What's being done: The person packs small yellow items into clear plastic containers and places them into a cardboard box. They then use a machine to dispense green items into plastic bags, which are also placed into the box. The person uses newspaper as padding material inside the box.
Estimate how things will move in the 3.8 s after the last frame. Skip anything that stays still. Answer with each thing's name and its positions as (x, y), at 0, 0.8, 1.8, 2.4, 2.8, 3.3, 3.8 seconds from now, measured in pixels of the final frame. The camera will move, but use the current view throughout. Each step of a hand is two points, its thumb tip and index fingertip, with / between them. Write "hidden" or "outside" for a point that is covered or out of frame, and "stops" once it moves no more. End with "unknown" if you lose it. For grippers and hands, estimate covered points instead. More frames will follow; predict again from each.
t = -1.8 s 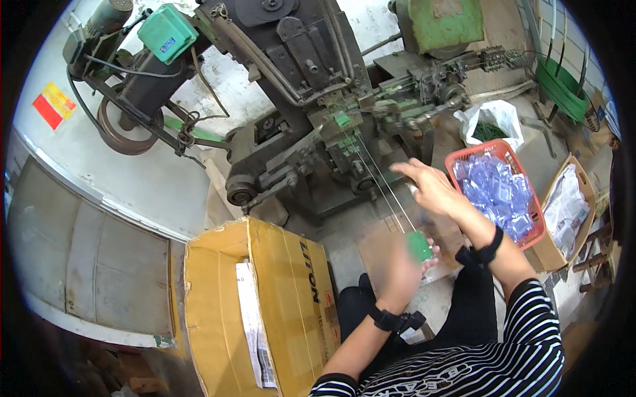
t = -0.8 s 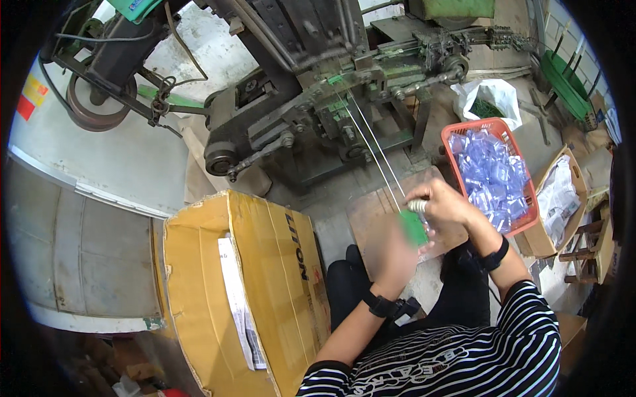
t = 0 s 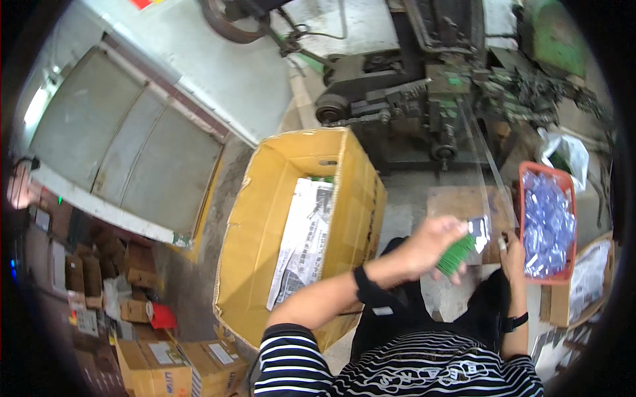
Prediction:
clear plastic container of green clips: (458, 251) (322, 184) hidden hidden hidden hidden hidden
pair of thin metal guide rods: (488, 169) (499, 150) hidden hidden hidden hidden hidden
left hand: (465, 223)/(467, 236) (324, 185)/(324, 183) (262, 194)/(264, 190) (543, 211)/(536, 214) (594, 277)/(587, 278) unknown
right hand: (504, 242)/(506, 232) (498, 234)/(498, 228) (476, 235)/(482, 227) (509, 354)/(508, 354) outside outside unknown

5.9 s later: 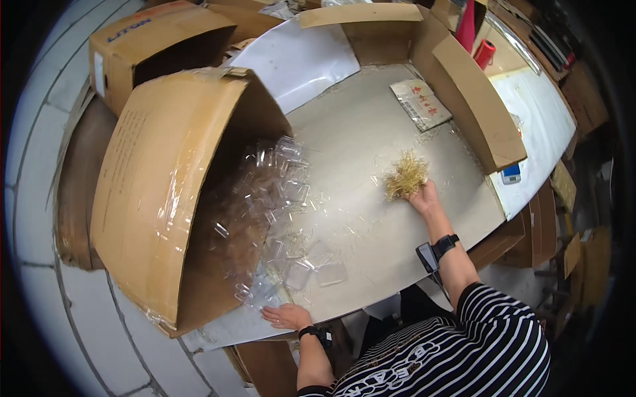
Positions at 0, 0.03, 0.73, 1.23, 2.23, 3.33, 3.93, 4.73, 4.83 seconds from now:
bunch of gold paper clips: (406, 176) (404, 181) (440, 184) (432, 199) (383, 210) (421, 203) (344, 206) (367, 202) (367, 202)
right hand: (422, 175)/(408, 169) (420, 175)/(408, 169) (450, 185)/(435, 182) (445, 199)/(431, 194) (394, 206)/(384, 205) (432, 202)/(426, 201) (364, 212)/(359, 213) (345, 213)/(346, 216) (346, 217)/(346, 220)

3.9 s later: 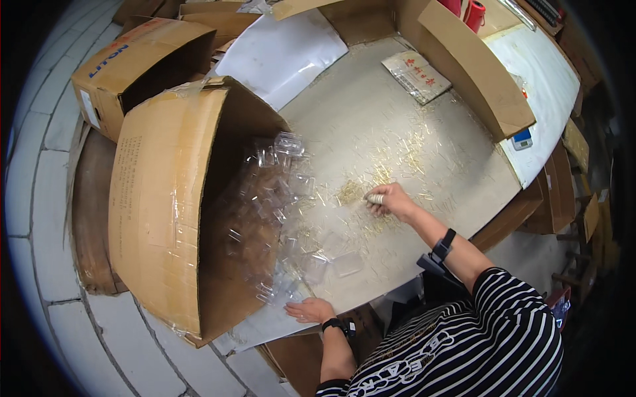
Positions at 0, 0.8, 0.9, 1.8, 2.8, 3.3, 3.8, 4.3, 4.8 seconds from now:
bunch of gold paper clips: (351, 192) (373, 187) stops
left hand: (303, 302)/(287, 305) (306, 302)/(288, 305) (306, 301)/(288, 304) (386, 279)/(384, 280) (393, 259)/(392, 255) (407, 258)/(408, 259) (410, 258)/(415, 254) (440, 290)/(444, 280) (447, 288)/(449, 277)
right hand: (370, 196)/(366, 197) (351, 199)/(353, 203) (353, 204)/(354, 207) (384, 275)/(381, 282) (426, 246)/(432, 273) (408, 261)/(417, 289) (413, 263)/(425, 290) (437, 294)/(440, 312) (441, 282)/(447, 310)

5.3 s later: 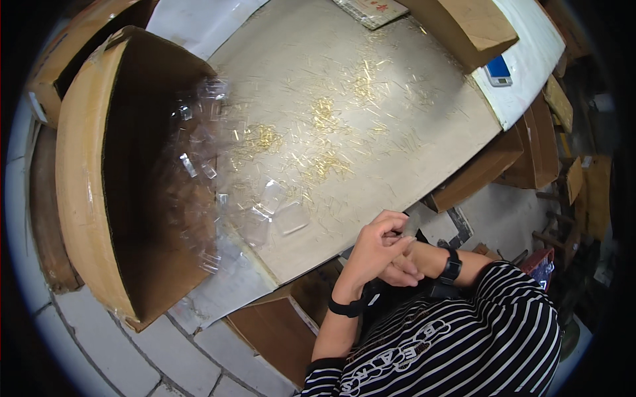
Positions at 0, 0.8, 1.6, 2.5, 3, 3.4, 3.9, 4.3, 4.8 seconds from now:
clear plastic container for gold clips: (291, 218) (288, 216) (285, 265) (360, 276) (380, 252) (378, 249) (380, 255) (380, 268) (369, 290)
left hand: (404, 236)/(405, 225) (306, 220)/(281, 211) (268, 274)/(259, 252) (344, 268)/(351, 259) (361, 240)/(372, 231) (365, 238)/(375, 231) (362, 243)/(372, 237) (367, 255)/(374, 251) (349, 272)/(357, 264)
right hand: (399, 236)/(406, 277) (377, 138)/(387, 110) (428, 99)/(426, 77) (346, 175)/(342, 147) (367, 240)/(363, 221) (405, 252)/(397, 243) (397, 254)/(389, 252) (395, 263)/(386, 259) (377, 289)/(366, 282)

